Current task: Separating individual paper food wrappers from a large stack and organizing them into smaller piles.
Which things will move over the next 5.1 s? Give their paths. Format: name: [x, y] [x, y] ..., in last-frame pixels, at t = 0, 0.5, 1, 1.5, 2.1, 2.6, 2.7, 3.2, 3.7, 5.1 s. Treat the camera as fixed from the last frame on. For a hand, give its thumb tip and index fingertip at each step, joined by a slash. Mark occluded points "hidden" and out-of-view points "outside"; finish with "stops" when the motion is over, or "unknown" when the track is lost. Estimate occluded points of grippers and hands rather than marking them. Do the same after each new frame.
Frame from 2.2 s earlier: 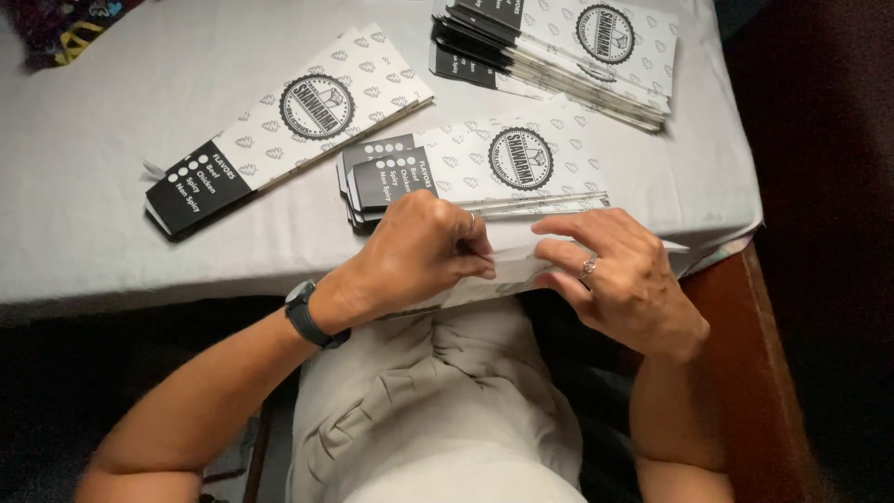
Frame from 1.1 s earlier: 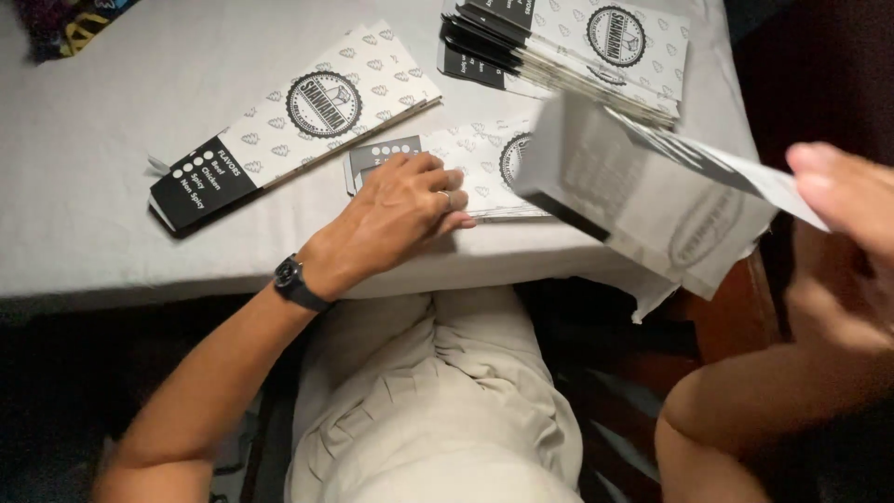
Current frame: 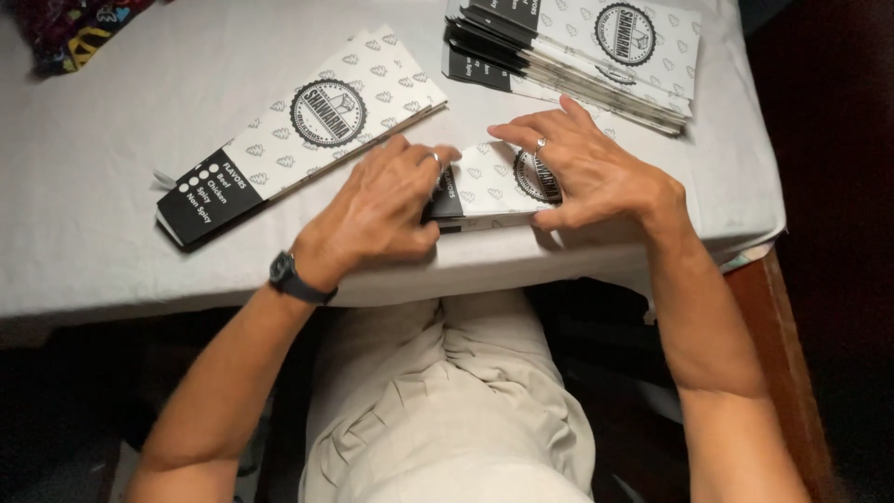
stack of shawarma wrappers: [486, 184] [506, 185] [505, 184] [497, 189] [500, 199] stops
small bunch of shawarma wrappers: hidden hidden hidden hidden hidden hidden hidden [296, 140] [386, 90] [546, 393]
left hand: [431, 221]/[448, 161] [443, 226]/[450, 172] [469, 240]/[447, 165] [437, 246]/[459, 140] [482, 217]/[477, 156] [455, 234]/[442, 173] [440, 251]/[417, 188] [308, 179]/[296, 166] [360, 87]/[338, 74] [509, 206]/[482, 207]
right hand: [528, 226]/[491, 132] [450, 301]/[457, 238] [638, 207]/[669, 180] [570, 235]/[498, 128] [505, 225]/[495, 136] [554, 191]/[565, 132] [554, 190]/[567, 130] [597, 179]/[604, 135] [620, 155]/[641, 108] [604, 396]/[590, 395]

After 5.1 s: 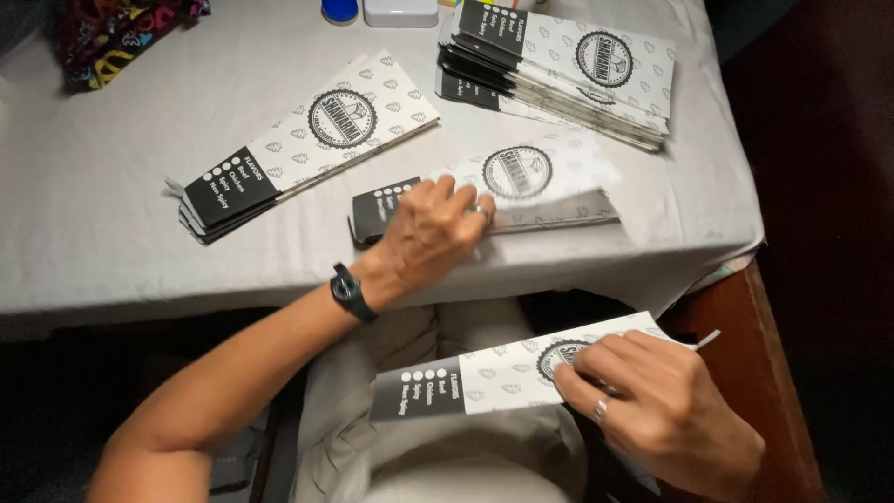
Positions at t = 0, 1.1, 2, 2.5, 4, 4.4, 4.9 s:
small bunch of shawarma wrappers: [524, 374] [508, 302] [539, 408] [519, 325] [548, 388] [528, 332] [510, 316]
printed paper wrapper: hidden [506, 288] [484, 164] [486, 188] hidden hidden hidden
left hand: [495, 208]/[471, 208] [501, 294]/[490, 282] [449, 127]/[437, 135] [485, 234]/[459, 228] [456, 142]/[450, 132] [485, 233]/[458, 208] [493, 306]/[488, 302]
right hand: [577, 375]/[565, 377] [530, 295]/[526, 260] [581, 425]/[579, 417] [557, 321]/[564, 337] [591, 394]/[580, 383] [561, 339]/[566, 342] [536, 298]/[529, 299]

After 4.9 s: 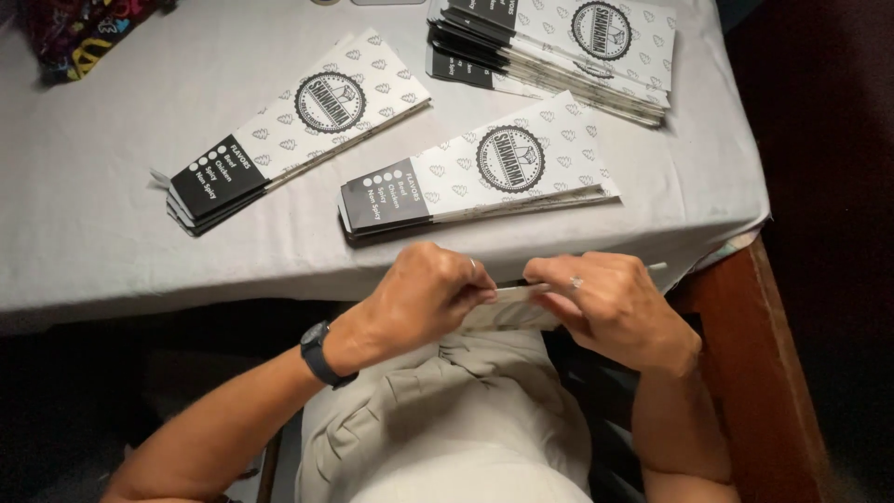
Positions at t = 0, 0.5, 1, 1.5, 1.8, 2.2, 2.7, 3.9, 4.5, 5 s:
small bunch of shawarma wrappers: [510, 305] [506, 304] [504, 314] [524, 371] [529, 400] [514, 357] [513, 304] [508, 310] [529, 388] [514, 313]
printed paper wrapper: hidden hidden [507, 291] [477, 169] [482, 144] [480, 161] [475, 166] [475, 166] hidden hidden
printed paper wrapper: hidden hidden hidden hidden hidden hidden hidden [494, 285] [490, 137] [483, 164]
left hand: [493, 295]/[488, 291] [493, 298]/[484, 291] [503, 302]/[489, 288] [438, 88]/[429, 98] [434, 90]/[421, 106] [456, 184]/[436, 197] [492, 310]/[480, 310] [493, 284]/[486, 276] [446, 135]/[453, 142] [514, 267]/[500, 250]
right hand: [536, 286]/[529, 287] [530, 294]/[516, 278] [523, 293]/[532, 283] [591, 411]/[576, 405] [585, 410]/[570, 405] [558, 351]/[554, 362] [536, 300]/[548, 315] [526, 313]/[542, 317] [598, 394]/[582, 391] [555, 316]/[551, 318]

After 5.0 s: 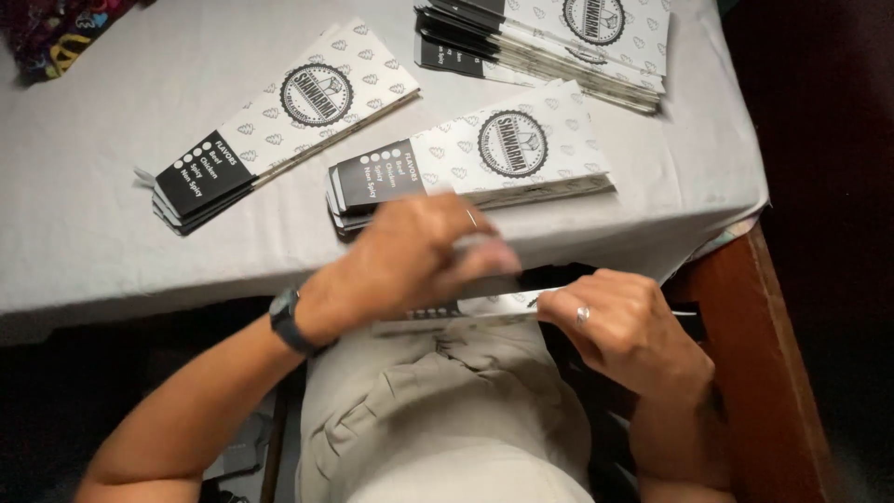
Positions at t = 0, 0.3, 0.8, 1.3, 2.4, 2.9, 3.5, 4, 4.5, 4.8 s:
small bunch of shawarma wrappers: [506, 306] [509, 307] [500, 305] [499, 303] [506, 292] [502, 304] [498, 309] [531, 343] [511, 329] [511, 300]
printed paper wrapper: hidden hidden hidden [488, 262] [466, 152] [466, 152] [466, 152] hidden hidden hidden
printed paper wrapper: hidden hidden hidden hidden hidden hidden [495, 284] [480, 122] [471, 155] [469, 155]
left hand: [505, 259]/[491, 244] [492, 293]/[487, 294] [487, 293]/[480, 286] [478, 256]/[471, 253] [487, 294]/[472, 297] [481, 295]/[474, 286] [503, 273]/[486, 280] [429, 73]/[426, 82] [484, 206]/[443, 206] [492, 299]/[477, 300]
right hand: [547, 307]/[543, 310] [533, 289]/[523, 282] [517, 294]/[521, 290] [528, 317]/[549, 315] [527, 278]/[523, 283] [520, 293]/[518, 277] [532, 301]/[556, 306] [600, 385]/[574, 393] [570, 303]/[551, 320] [528, 284]/[528, 296]

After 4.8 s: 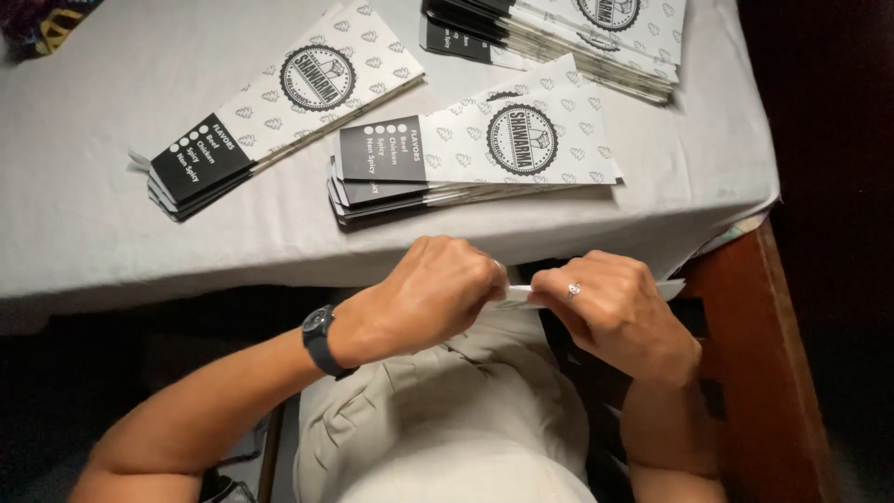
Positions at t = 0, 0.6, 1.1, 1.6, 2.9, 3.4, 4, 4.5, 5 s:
stack of shawarma wrappers: [472, 184] [472, 184] [472, 184] [472, 184] [465, 159] [472, 159] [479, 162] stops
small bunch of shawarma wrappers: [517, 296] [512, 300] [508, 300] [524, 344] hidden hidden hidden hidden hidden
printed paper wrapper: hidden [505, 286] [500, 243] [472, 121] hidden hidden hidden hidden hidden
small bunch of shawarma wrappers: hidden hidden hidden hidden hidden hidden hidden [285, 105] [251, 64]
left hand: [497, 294]/[482, 295] [489, 297]/[484, 286] [485, 224]/[468, 236] [445, 78]/[427, 111] [417, 214]/[430, 110] [434, 228]/[434, 127] [461, 197]/[448, 137] [318, 141]/[292, 99] [200, 37]/[201, 55]
right hand: [535, 281]/[535, 293] [529, 307]/[538, 281] [539, 325]/[562, 317] [592, 411]/[584, 389] [536, 208]/[473, 102] [539, 203]/[481, 108] [510, 179]/[511, 115] [575, 156]/[589, 74] [612, 136]/[614, 92]

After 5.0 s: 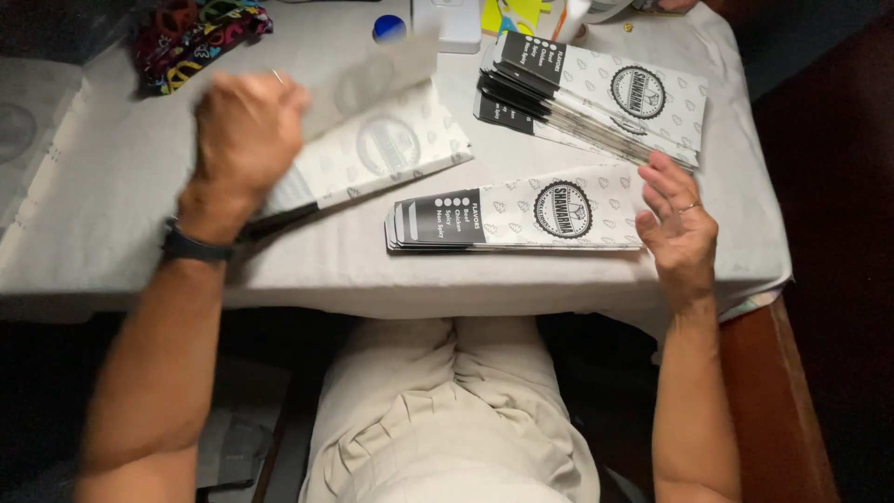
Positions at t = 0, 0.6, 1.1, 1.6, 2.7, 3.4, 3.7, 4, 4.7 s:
small bunch of shawarma wrappers: [335, 119] [523, 251] [531, 299] [532, 305] [533, 365] [539, 328] [536, 336] [534, 344] [539, 346]
printed paper wrapper: hidden hidden [554, 261] [553, 267] [522, 214] stops
left hand: [301, 95]/[297, 108] [511, 196]/[504, 201] [544, 278]/[531, 265] [545, 285]/[527, 272] [541, 273]/[515, 249] [516, 330]/[508, 317] [525, 335]/[510, 319] [525, 319]/[511, 324] [536, 329]/[524, 319]
right hand: [639, 209]/[643, 173] [635, 264]/[636, 228] [555, 279]/[572, 242] [558, 293]/[572, 257] [600, 367]/[580, 374] [589, 318]/[582, 328] [585, 319]/[554, 317] [569, 322]/[584, 340] [570, 326]/[578, 340]

